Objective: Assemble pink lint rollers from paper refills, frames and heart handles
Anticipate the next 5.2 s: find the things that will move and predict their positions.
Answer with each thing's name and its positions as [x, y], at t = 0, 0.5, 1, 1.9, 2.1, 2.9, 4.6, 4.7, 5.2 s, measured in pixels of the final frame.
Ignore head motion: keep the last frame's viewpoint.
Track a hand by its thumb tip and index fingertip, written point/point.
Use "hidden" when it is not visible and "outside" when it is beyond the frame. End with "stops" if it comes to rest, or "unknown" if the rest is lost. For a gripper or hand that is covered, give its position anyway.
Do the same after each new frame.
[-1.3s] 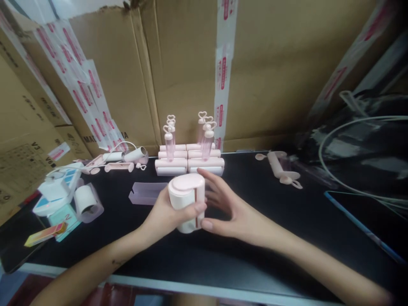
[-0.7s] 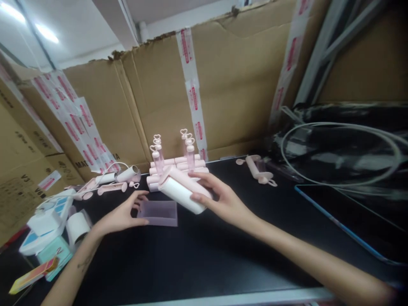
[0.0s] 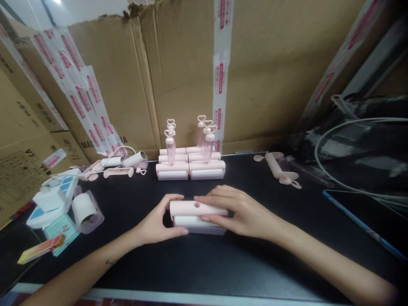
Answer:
pink roller frame with white paper roll: [198, 213] [199, 207] [199, 207] [204, 220] [204, 221] [203, 221] [191, 226] stops
translucent purple roller cover: [200, 229] [201, 218] [201, 218] [204, 232] [204, 232] [204, 232] [192, 238] stops
translucent pink handle tube: hidden hidden hidden [216, 196] [216, 196] [212, 197] [185, 198] stops
pink heart handle cap: [258, 158] [258, 158] [258, 158] [258, 158] [258, 158] [258, 158] hidden [228, 139] [180, 178]
left hand: [228, 227]/[224, 194] [225, 221]/[219, 187] [228, 226]/[222, 185] [231, 233]/[233, 201] [231, 233]/[233, 202] [233, 234]/[230, 204] [259, 181]/[252, 184] [260, 183]/[247, 194] [218, 157]/[253, 196]
right hand: [249, 214]/[237, 198] [330, 152]/[323, 153] [335, 169]/[345, 167] [251, 197]/[251, 184] [252, 202]/[249, 189] [243, 203]/[254, 196] unknown

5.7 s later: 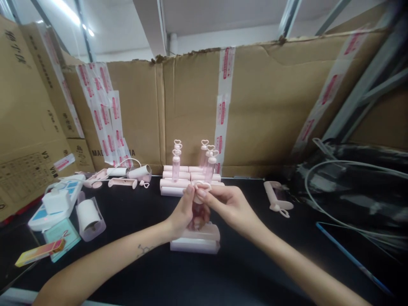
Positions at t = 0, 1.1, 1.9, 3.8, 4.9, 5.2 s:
pink roller frame with white paper roll: [195, 238] [197, 234] [192, 232] [189, 245] [197, 244] [194, 244]
translucent purple roller cover: [194, 247] [196, 245] [191, 244] [189, 258] [197, 257] [194, 258]
translucent pink handle tube: [198, 211] [199, 211] [188, 204] hidden [199, 204] hidden
pink heart handle cap: [201, 189] [204, 191] [188, 178] [202, 194] [202, 184] hidden
left hand: [228, 177]/[246, 208] [238, 187]/[248, 192] [228, 176]/[245, 208] [234, 186]/[239, 199] [268, 207]/[254, 209] [257, 211]/[254, 211]
right hand: [237, 189]/[241, 207] [230, 201]/[239, 213] [227, 188]/[225, 193] [225, 193]/[213, 193] [227, 167]/[246, 181] [216, 174]/[240, 183]

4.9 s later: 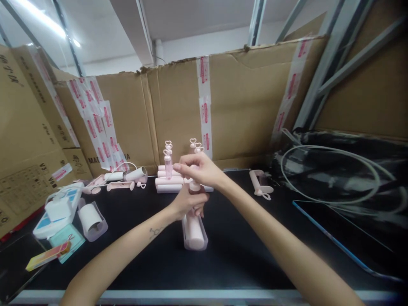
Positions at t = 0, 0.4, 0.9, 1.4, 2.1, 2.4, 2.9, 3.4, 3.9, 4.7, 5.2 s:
pink roller frame with white paper roll: [194, 230] [193, 232] [193, 236] [195, 240] [194, 245] [194, 245] [188, 237] [205, 210] [204, 208] [204, 206] [200, 212]
translucent purple roller cover: [195, 241] [194, 244] [194, 247] [196, 251] [195, 256] [195, 256] [190, 248] [209, 218] [206, 216] [204, 212] [200, 218]
translucent pink handle tube: [194, 198] hidden hidden hidden hidden hidden hidden [205, 197] [202, 192] [202, 192] [198, 196]
pink heart handle cap: [194, 180] hidden hidden hidden hidden hidden hidden hidden [202, 170] [205, 175] [201, 176]
left hand: [252, 193]/[241, 197] [245, 198]/[242, 199] [246, 196]/[238, 194] [249, 197]/[242, 189] [249, 198]/[242, 200] [247, 196]/[238, 198] [246, 194]/[238, 203] [255, 198]/[249, 199] [232, 175]/[243, 198] [231, 175]/[244, 193] [234, 180]/[240, 194]
right hand: [213, 163]/[231, 173] [205, 169]/[226, 176] [210, 173]/[230, 175] [218, 171]/[231, 177] [218, 171]/[230, 179] [222, 169]/[233, 179] [206, 171]/[219, 174] [219, 167]/[225, 171] [231, 176]/[224, 168] [231, 180]/[229, 188] [227, 184]/[224, 190]

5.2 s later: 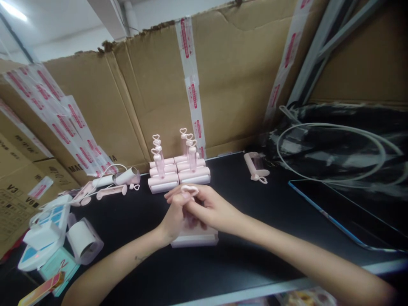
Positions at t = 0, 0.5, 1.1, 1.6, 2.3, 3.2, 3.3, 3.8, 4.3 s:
pink roller frame with white paper roll: [195, 235] [199, 242] [198, 245] [198, 248] [200, 247] [200, 243] [200, 244] [195, 246] [192, 255]
translucent purple roller cover: [195, 243] [198, 252] [198, 254] [199, 256] [200, 257] [200, 251] [200, 251] [194, 258] [190, 266]
translucent pink handle tube: [191, 214] hidden hidden hidden hidden hidden hidden [190, 221] [191, 224]
pink heart handle cap: [190, 192] [188, 196] [193, 201] [197, 210] [199, 202] [202, 200] [199, 202] [188, 197] [189, 197]
left hand: [229, 188]/[238, 201] [231, 189]/[234, 205] [235, 197]/[242, 215] [234, 200]/[233, 211] [233, 197]/[238, 208] [234, 200]/[231, 204] [233, 201]/[231, 206] [226, 189]/[235, 206] [218, 183]/[244, 207]
right hand: [221, 197]/[219, 203] [221, 198]/[212, 206] [222, 199]/[212, 212] [225, 205]/[214, 210] [225, 199]/[211, 205] [226, 201]/[217, 207] [225, 202]/[216, 208] [221, 197]/[222, 207] [214, 192]/[206, 203]

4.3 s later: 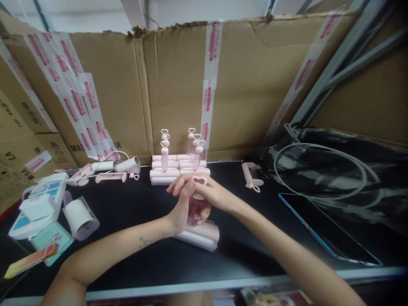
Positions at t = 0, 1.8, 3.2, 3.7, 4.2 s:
pink roller frame with white paper roll: [196, 234] [199, 237] [197, 245] [189, 233] [202, 232]
translucent purple roller cover: [194, 243] [197, 246] [196, 254] [188, 240] [203, 238]
translucent pink handle tube: [198, 207] hidden hidden [195, 209] [231, 218]
pink heart handle cap: [200, 183] [213, 195] [219, 203] [199, 194] [242, 212]
left hand: [229, 173]/[249, 199] [247, 193]/[248, 198] [248, 196]/[260, 206] [250, 208]/[247, 207] [293, 234]/[276, 230]
right hand: [225, 181]/[214, 190] [232, 200]/[219, 205] [222, 202]/[225, 209] [238, 194]/[231, 184] [271, 210]/[271, 197]

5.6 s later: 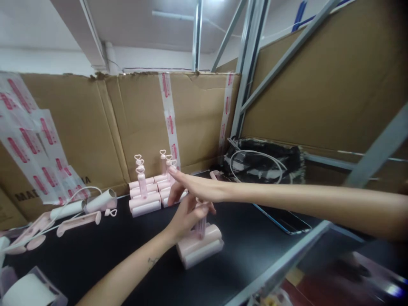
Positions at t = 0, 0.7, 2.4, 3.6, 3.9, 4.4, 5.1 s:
pink roller frame with white paper roll: [200, 245] [214, 245] [217, 241] [209, 254] [206, 257] [206, 259] [204, 260]
translucent purple roller cover: [203, 256] [218, 257] [220, 250] [211, 261] [209, 265] [208, 266] [206, 267]
translucent pink handle tube: [201, 221] [212, 227] hidden [242, 260] [212, 233] stops
pink heart handle cap: [207, 209] [214, 202] [217, 202] [204, 223] [231, 180] [219, 212] [221, 210]
left hand: [253, 204]/[252, 204] [271, 214]/[270, 237] [232, 217]/[227, 218] [250, 236]/[256, 242] [267, 231]/[255, 239] [260, 223]/[263, 220] [260, 225]/[258, 226]
right hand: [210, 163]/[216, 201] [245, 207]/[230, 202] [243, 211]/[240, 221] [233, 221]/[233, 240] [240, 170]/[233, 182] [233, 206]/[226, 218] [235, 207]/[226, 225]

